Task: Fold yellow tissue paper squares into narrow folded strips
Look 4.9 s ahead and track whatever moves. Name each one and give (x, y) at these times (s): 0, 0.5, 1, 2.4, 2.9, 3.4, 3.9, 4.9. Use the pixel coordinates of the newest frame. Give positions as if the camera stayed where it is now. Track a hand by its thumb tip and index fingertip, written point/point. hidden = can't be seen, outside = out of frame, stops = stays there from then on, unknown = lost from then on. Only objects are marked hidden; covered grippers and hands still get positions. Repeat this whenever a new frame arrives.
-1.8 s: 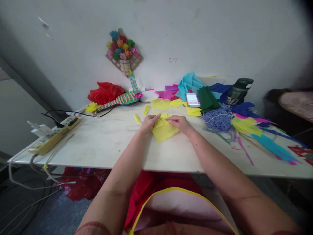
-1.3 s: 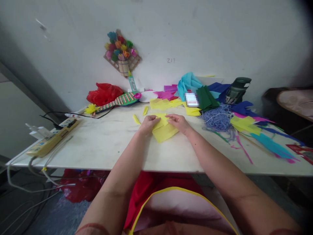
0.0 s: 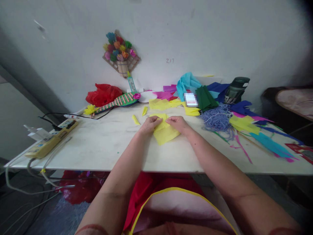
yellow tissue paper square: (166, 131) (164, 129) (164, 126) (164, 126) (163, 125) stops
left hand: (163, 120)/(161, 124) (161, 117)/(159, 121) (161, 116)/(157, 121) (157, 116)/(155, 120) (157, 115)/(155, 119) (157, 115)/(156, 119) (158, 115)/(157, 120) (160, 117)/(156, 120)
right hand: (166, 121)/(166, 123) (168, 119)/(169, 123) (169, 118)/(168, 119) (166, 119)/(165, 117) (167, 120)/(164, 115) (165, 122)/(163, 119) (165, 124)/(162, 122) (166, 123)/(162, 118)

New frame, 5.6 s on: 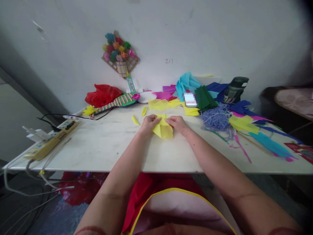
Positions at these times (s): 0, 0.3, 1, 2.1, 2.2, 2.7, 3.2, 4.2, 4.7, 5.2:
left hand: (162, 119)/(160, 121) (163, 119)/(160, 121) (165, 120)/(162, 121) (165, 118)/(161, 122) (164, 118)/(161, 121) (159, 115)/(157, 119) (157, 114)/(153, 121) (155, 117)/(156, 118) (160, 120)/(157, 123) (160, 120)/(156, 123)

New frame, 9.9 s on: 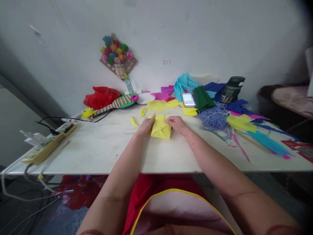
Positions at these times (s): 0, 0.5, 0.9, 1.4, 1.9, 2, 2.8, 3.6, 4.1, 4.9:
yellow tissue paper square: (161, 129) (162, 131) (160, 128) (161, 125) (160, 124) (161, 124) stops

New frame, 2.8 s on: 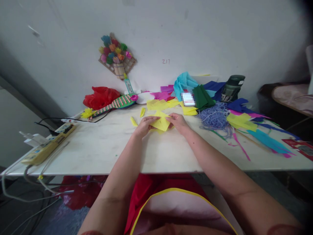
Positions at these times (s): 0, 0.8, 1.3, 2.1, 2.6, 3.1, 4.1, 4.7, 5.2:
left hand: (157, 120)/(160, 118) (156, 120)/(159, 121) (158, 124)/(158, 122) (159, 123)/(161, 119) (160, 123)/(160, 121) (158, 123)/(158, 120) (158, 126)/(159, 121) (158, 123)/(160, 121) (160, 123)/(159, 121)
right hand: (165, 118)/(167, 119) (165, 118)/(167, 119) (165, 118)/(167, 119) (165, 118)/(167, 119) (165, 118)/(166, 119) (166, 126)/(161, 118) (163, 124)/(164, 121) (163, 122)/(166, 123) (163, 122)/(167, 123)

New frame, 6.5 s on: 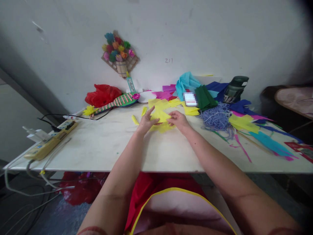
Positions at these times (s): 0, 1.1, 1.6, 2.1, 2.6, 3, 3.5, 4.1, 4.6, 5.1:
yellow tissue paper square: (161, 116) (163, 119) (163, 121) stops
right hand: (166, 119)/(169, 116) (165, 121)/(169, 122) (163, 125)/(165, 125) (162, 125)/(165, 124) (165, 120)/(166, 123) (166, 119)/(167, 123) (166, 120)/(167, 123) (166, 121)/(166, 122) stops

